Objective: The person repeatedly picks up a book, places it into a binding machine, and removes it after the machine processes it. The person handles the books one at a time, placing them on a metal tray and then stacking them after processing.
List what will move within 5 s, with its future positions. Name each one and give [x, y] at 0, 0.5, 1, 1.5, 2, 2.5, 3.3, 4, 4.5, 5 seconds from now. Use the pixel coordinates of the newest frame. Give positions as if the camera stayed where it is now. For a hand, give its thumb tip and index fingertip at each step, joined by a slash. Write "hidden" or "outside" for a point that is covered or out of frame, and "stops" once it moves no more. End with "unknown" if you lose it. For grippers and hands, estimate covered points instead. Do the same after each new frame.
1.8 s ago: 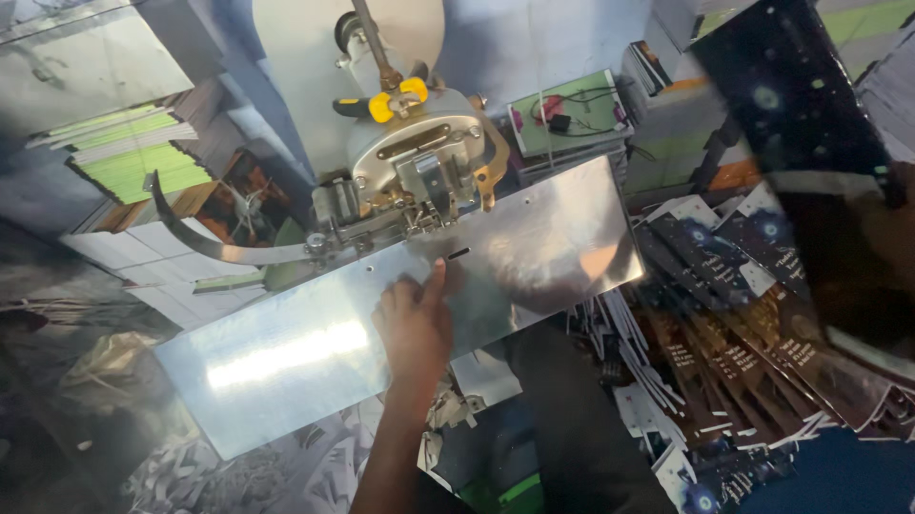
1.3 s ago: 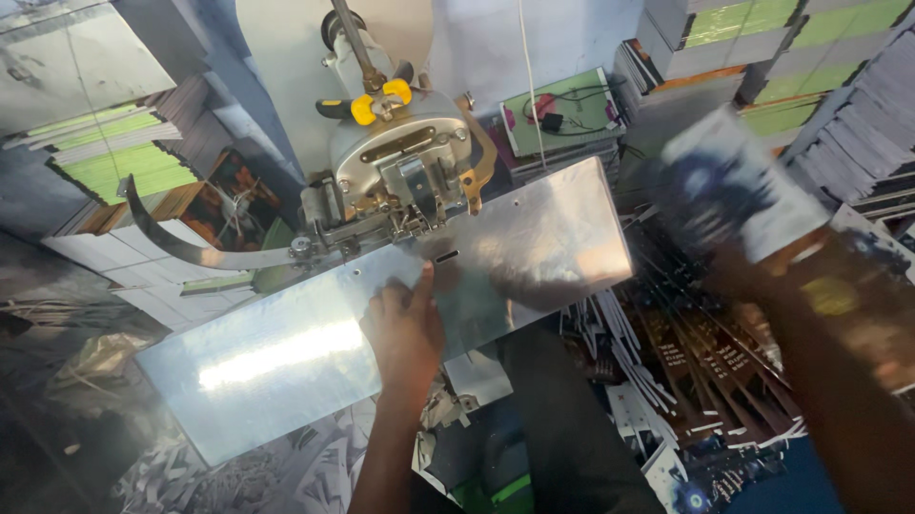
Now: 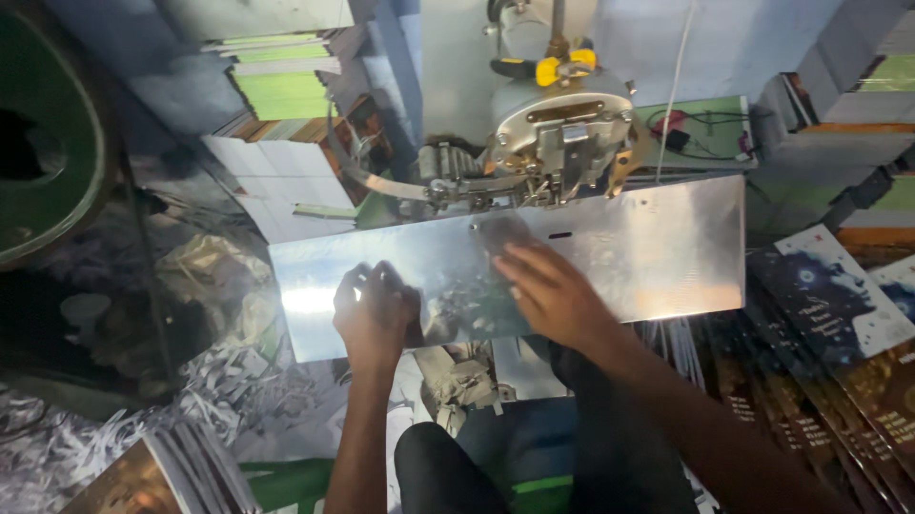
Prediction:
long blue and brown glossy book: [112, 488] [112, 488] outside outside outside outside outside outside outside [174, 459]
left hand: [396, 295]/[380, 265] [312, 370]/[287, 343] [230, 509]/[128, 506] outside [270, 503]/[233, 479] [259, 481]/[247, 466] [210, 450]/[208, 441] [219, 440]/[212, 443] outside outside
right hand: [512, 291]/[499, 260] [387, 274]/[371, 230] [374, 271]/[369, 225] [367, 276]/[361, 228] [280, 434]/[294, 418] [310, 460]/[299, 439] [329, 453]/[324, 429] [342, 456]/[338, 460] [398, 412]/[389, 423] [412, 362]/[408, 373]

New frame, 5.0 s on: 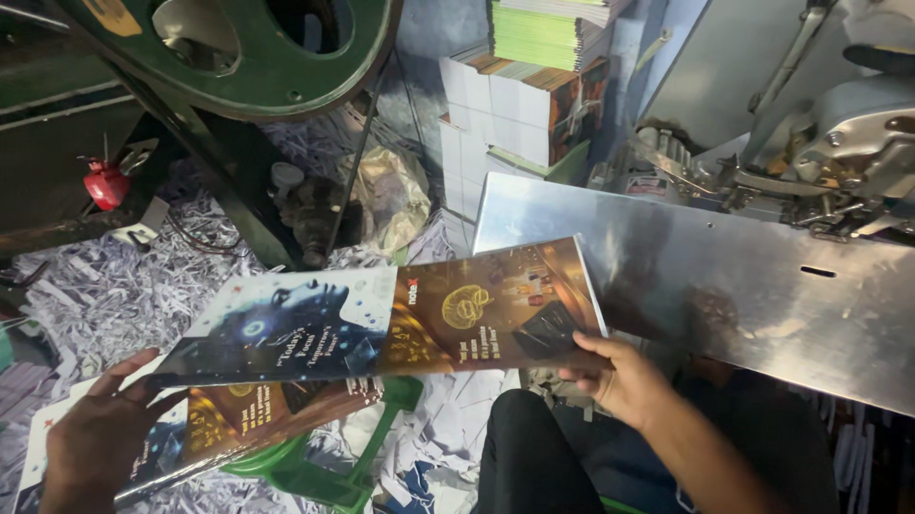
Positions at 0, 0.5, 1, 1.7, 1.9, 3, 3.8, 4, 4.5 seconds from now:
long blue and brown glossy book: [390, 321] [352, 354] [307, 334] [388, 197] [428, 215] [561, 254] [601, 259] [598, 261] [606, 264]
left hand: [152, 389]/[160, 356] [96, 366]/[99, 347] [67, 287]/[56, 263] [214, 123]/[202, 91] [269, 137]/[271, 115] [403, 162]/[410, 145] [441, 172]/[454, 158] stops
right hand: [582, 336]/[571, 343] [596, 319]/[607, 352] [583, 339]/[571, 348] [614, 236]/[606, 237] [632, 225]/[624, 237] [764, 249]/[792, 274] [824, 267]/[851, 227] [826, 272]/[854, 229] [836, 279]/[861, 237]

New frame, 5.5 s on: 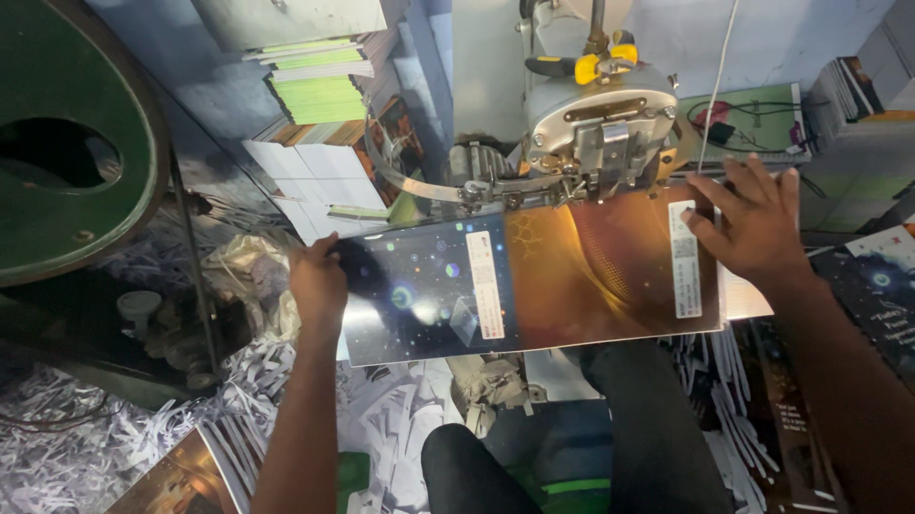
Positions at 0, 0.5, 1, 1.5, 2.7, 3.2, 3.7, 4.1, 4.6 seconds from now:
long blue and brown glossy book: [512, 281] [553, 276] [572, 275] [631, 273] [678, 265] [714, 263] [722, 257] [729, 259] [747, 251]
left hand: [333, 253]/[332, 235] [370, 250]/[367, 229] [383, 255]/[371, 243] [435, 261]/[443, 247] [497, 253]/[507, 235] [533, 249]/[545, 230] [555, 257]/[564, 230] stops
right hand: [689, 223]/[695, 179] [734, 216]/[745, 172] [720, 215]/[754, 175] [616, 232]/[627, 190] [637, 235]/[654, 190] [605, 236]/[613, 199] [625, 233]/[632, 189] [626, 234]/[631, 190] [762, 235]/[736, 173]

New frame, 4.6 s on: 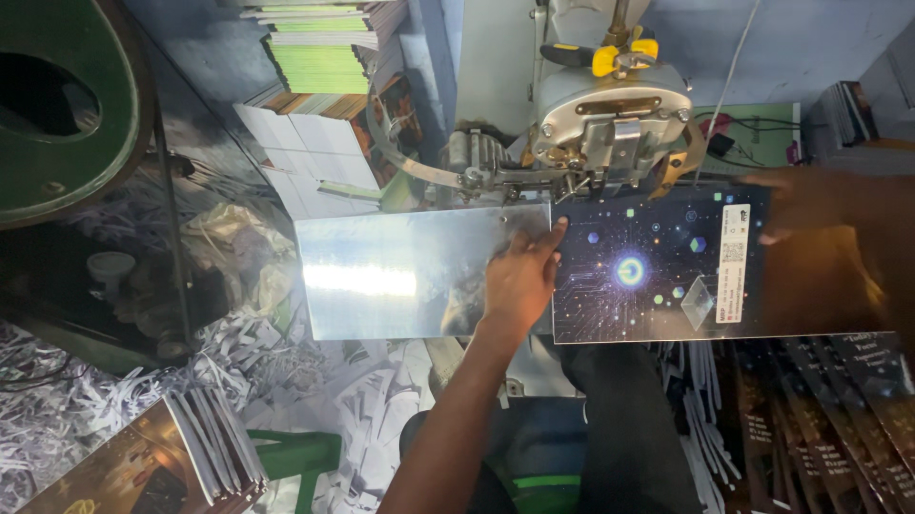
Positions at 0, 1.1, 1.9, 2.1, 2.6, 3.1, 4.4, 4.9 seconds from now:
long blue and brown glossy book: [765, 260] [906, 323] outside [912, 372] [877, 383] [877, 383] hidden hidden
long blue and brown glossy book: [117, 468] [117, 468] [117, 468] [117, 468] [117, 468] [117, 468] outside outside
left hand: [554, 257]/[564, 223] [560, 262]/[570, 228] [558, 264]/[568, 230] [555, 266]/[565, 229] [502, 282]/[494, 240] [254, 419]/[227, 395] outside/[204, 497] [287, 495]/[276, 457]
right hand: [759, 249]/[740, 186] [793, 324]/[801, 294] [799, 373]/[811, 351] [802, 375]/[814, 356] [782, 317]/[790, 290] [561, 292]/[548, 265] [345, 368]/[338, 334] [288, 439]/[290, 442]

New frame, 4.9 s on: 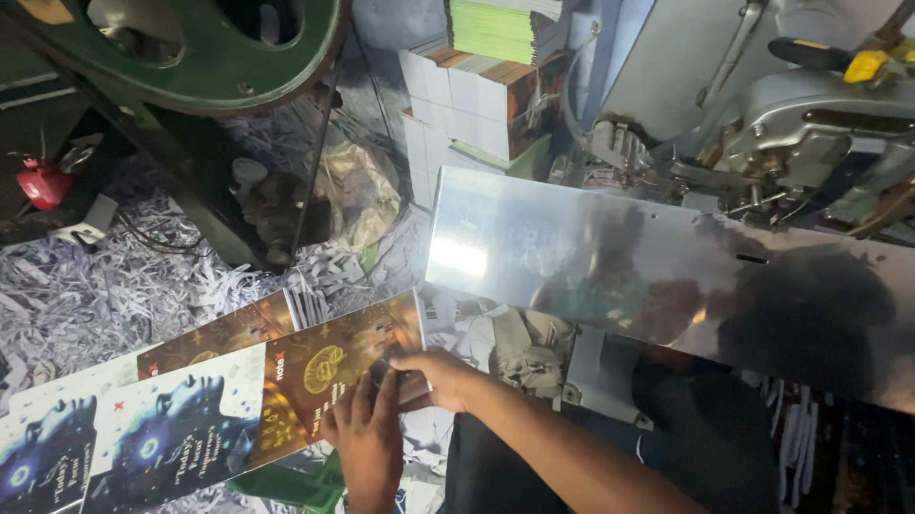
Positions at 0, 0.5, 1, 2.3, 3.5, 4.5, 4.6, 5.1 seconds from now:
long blue and brown glossy book: [262, 407] [275, 395] [263, 398] [176, 400] [141, 413] [181, 377] stops
left hand: [385, 407]/[385, 370] [339, 337]/[327, 310] [342, 305]/[331, 307] [357, 351]/[310, 313] [330, 338]/[294, 307] [516, 240]/[506, 198] [522, 238]/[509, 196] [526, 236]/[518, 186]
right hand: [393, 359]/[388, 364] [416, 371]/[408, 347] [406, 369]/[399, 355] [358, 385]/[344, 376] [471, 290]/[463, 263] [572, 235]/[604, 188] stops

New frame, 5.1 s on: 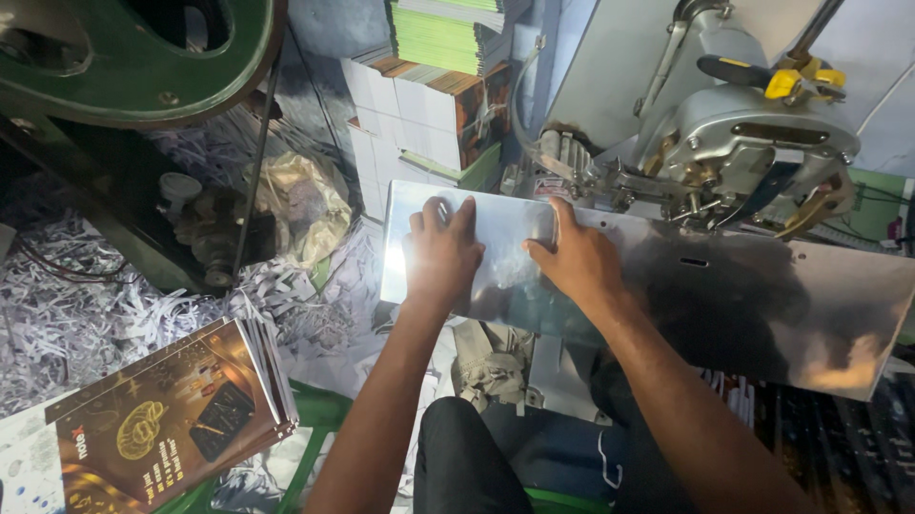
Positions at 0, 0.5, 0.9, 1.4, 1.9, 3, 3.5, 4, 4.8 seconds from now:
right hand: [527, 247]/[554, 198] [528, 248]/[555, 196] [551, 257]/[567, 214] [560, 261]/[576, 222] [569, 263]/[585, 224] [615, 268]/[635, 235] [655, 279]/[678, 251] [660, 278]/[682, 250] [662, 271]/[683, 245]

